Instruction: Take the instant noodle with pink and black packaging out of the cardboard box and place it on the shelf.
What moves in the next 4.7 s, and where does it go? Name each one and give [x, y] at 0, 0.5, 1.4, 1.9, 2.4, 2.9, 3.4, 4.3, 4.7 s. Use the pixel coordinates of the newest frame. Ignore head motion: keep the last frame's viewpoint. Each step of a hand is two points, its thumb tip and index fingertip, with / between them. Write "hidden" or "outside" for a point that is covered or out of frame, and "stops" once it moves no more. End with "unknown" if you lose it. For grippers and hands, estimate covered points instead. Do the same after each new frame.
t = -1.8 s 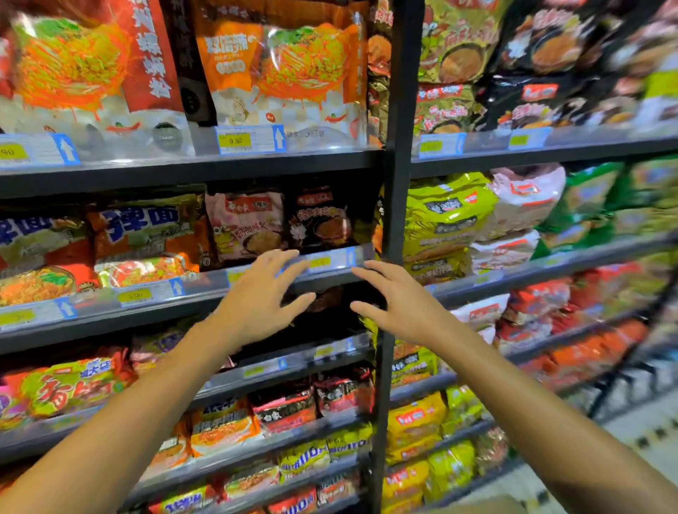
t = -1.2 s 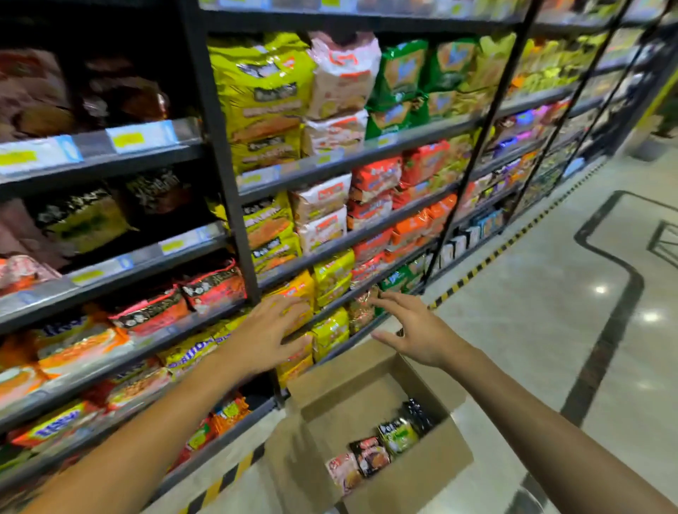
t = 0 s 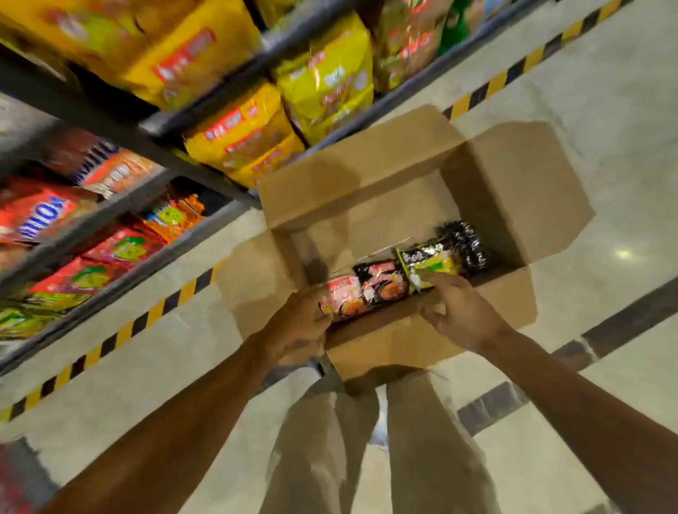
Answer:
pink instant noodle packet: [343, 298] [343, 298] [343, 271] [335, 266] [342, 263] [327, 229] [210, 290] hidden hidden
black noodle packet with pink lettering: [381, 283] [381, 283] [377, 282] [376, 292] [372, 286] [383, 249] [442, 285] hidden hidden
left hand: [331, 315]/[331, 297] [337, 298]/[329, 274] [332, 281]/[333, 269] [330, 273]/[320, 258] [334, 276]/[330, 264] [324, 244]/[312, 230] [182, 352]/[152, 308] unknown
right hand: [421, 309]/[419, 273] [390, 290]/[384, 268] [385, 282]/[373, 257] [389, 280]/[383, 259] [377, 284]/[377, 267] [393, 254]/[395, 232] [489, 315]/[498, 253] unknown

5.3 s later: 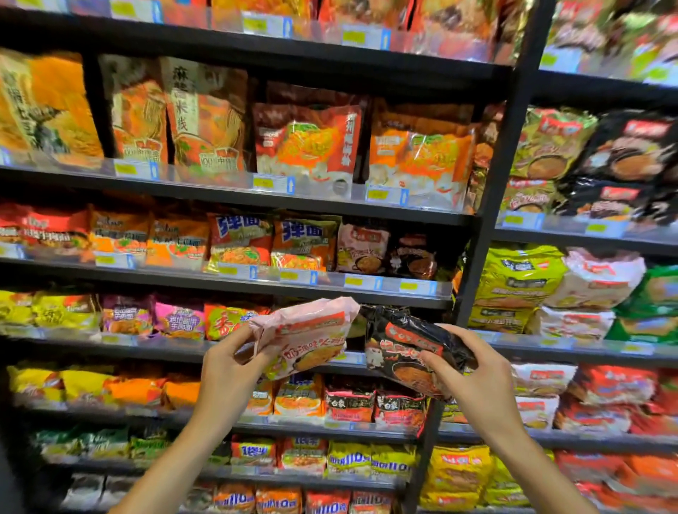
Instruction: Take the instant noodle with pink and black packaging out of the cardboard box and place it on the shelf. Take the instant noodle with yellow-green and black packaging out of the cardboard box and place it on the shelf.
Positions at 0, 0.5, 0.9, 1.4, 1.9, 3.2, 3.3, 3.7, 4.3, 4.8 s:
pink instant noodle packet: [305, 336] [353, 275] [359, 246] [373, 255] [366, 251] [366, 251] [366, 251] [366, 251] hidden hidden
black noodle packet with pink lettering: [415, 351] [432, 299] [427, 279] [435, 273] [437, 268] [416, 264] [417, 263] [417, 263] [417, 263] hidden
left hand: [279, 346]/[282, 335] [327, 285]/[335, 267] [334, 255]/[337, 239] [351, 258]/[357, 245] [354, 262]/[344, 233] [372, 280]/[365, 272] [374, 282]/[369, 271] [406, 332]/[409, 317] outside outside
right hand: [423, 358]/[434, 330] [439, 302]/[451, 280] [433, 282]/[445, 265] [439, 276]/[452, 260] [440, 272]/[453, 254] [412, 268]/[431, 250] [413, 273]/[429, 251] [432, 349]/[441, 321] outside outside

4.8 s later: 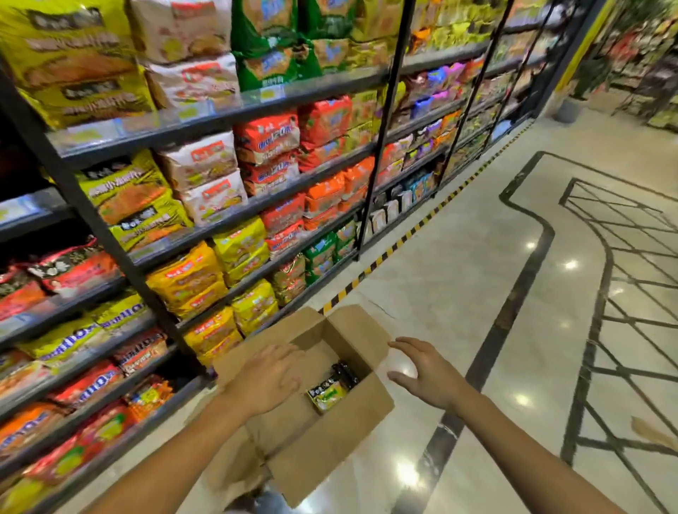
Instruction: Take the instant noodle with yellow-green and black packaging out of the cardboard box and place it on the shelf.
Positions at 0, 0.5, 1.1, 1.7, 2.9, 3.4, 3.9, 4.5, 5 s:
yellow-green instant noodle packet: [327, 393] [327, 393] [327, 393] [327, 393] [304, 388] [293, 389] [271, 355] [199, 293] [136, 285]
black noodle packet with white lettering: [343, 375] [343, 375] [343, 375] [343, 375] [340, 384] [335, 382] [318, 342] [288, 264] [248, 245]
left hand: [300, 375]/[303, 353] [310, 341]/[316, 345] [319, 346]/[319, 337] [321, 385]/[314, 380] [307, 395]/[300, 393] [297, 397]/[289, 394] [271, 364]/[265, 361] [196, 302]/[174, 301] [125, 308]/[54, 304]
right hand: [389, 370]/[389, 342] [377, 339]/[376, 322] [362, 338]/[362, 328] [349, 370]/[346, 362] [330, 396]/[335, 381] [339, 384]/[337, 375] [329, 334]/[322, 329] [311, 254]/[298, 247] [287, 232]/[270, 220]

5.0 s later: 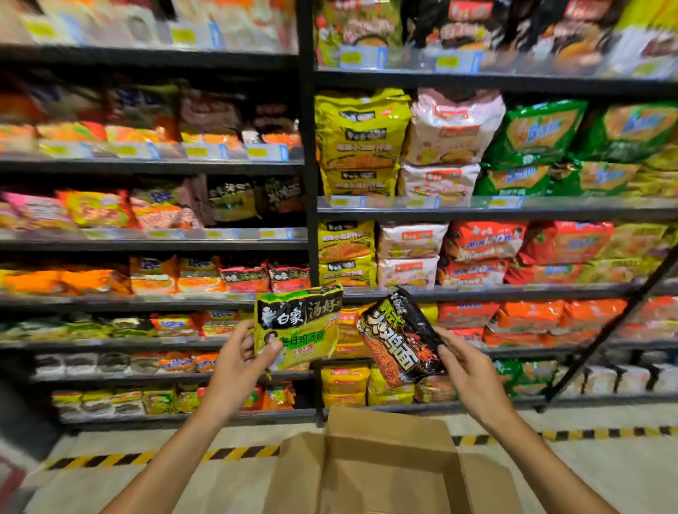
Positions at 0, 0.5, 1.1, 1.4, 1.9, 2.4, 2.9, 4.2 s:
yellow-green instant noodle packet: [299, 326] [179, 329] [70, 284] [127, 258] [183, 220] [228, 211] [245, 210] [238, 212]
black noodle packet with white lettering: [400, 338] [313, 315] [217, 282] [227, 269] [256, 236] [275, 229] [277, 233] [279, 208]
left hand: [281, 341]/[254, 311] [144, 348]/[125, 324] [21, 303]/outside [78, 267]/[67, 244] [149, 227]/[145, 210] [191, 218]/[193, 196] [216, 210]/[212, 216] [223, 217]/[232, 210]
right hand: [442, 350]/[431, 329] [345, 318]/[338, 302] [236, 287]/[226, 267] [242, 270]/[235, 253] [270, 237]/[267, 224] [284, 229]/[284, 218] [287, 233]/[288, 221] [276, 209]/[283, 212]

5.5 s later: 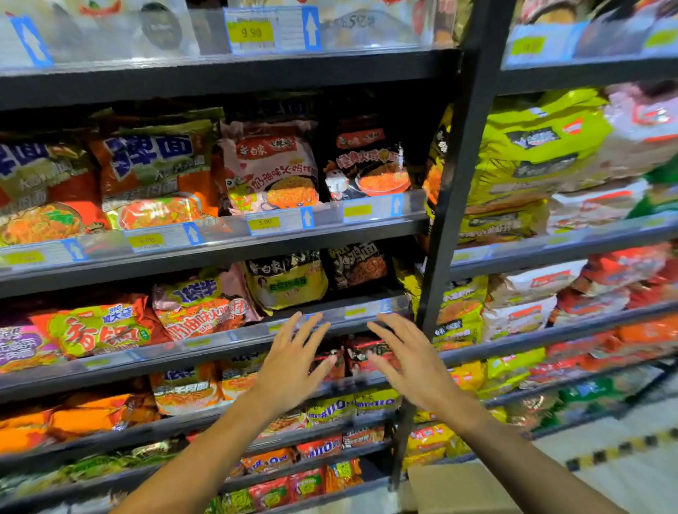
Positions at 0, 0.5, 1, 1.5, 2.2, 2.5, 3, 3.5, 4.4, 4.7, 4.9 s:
left hand: [335, 356]/[328, 321] [419, 499]/[413, 466] outside outside outside outside outside outside outside outside outside
right hand: [371, 354]/[370, 324] outside/[516, 513] outside outside outside outside outside outside outside outside outside

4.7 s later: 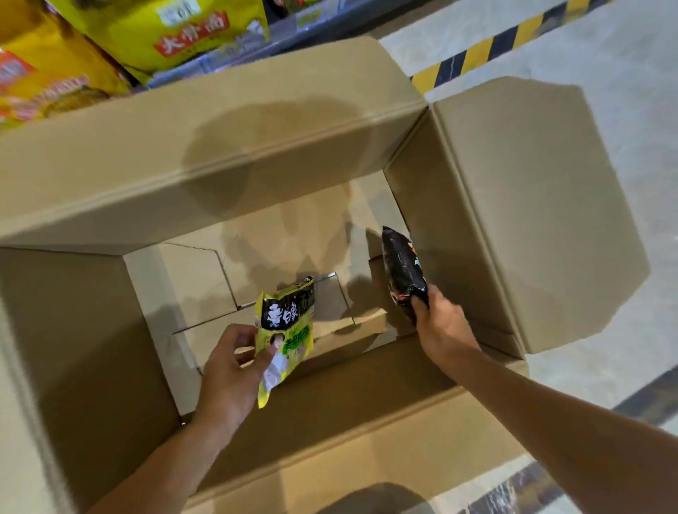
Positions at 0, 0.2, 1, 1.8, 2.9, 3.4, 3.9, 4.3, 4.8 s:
yellow-green instant noodle packet: [285, 335] [250, 328] hidden hidden hidden hidden hidden hidden hidden
left hand: [278, 340]/[265, 338] [240, 340]/[230, 339] unknown
right hand: [416, 298]/[419, 293] [432, 300]/[427, 296] unknown

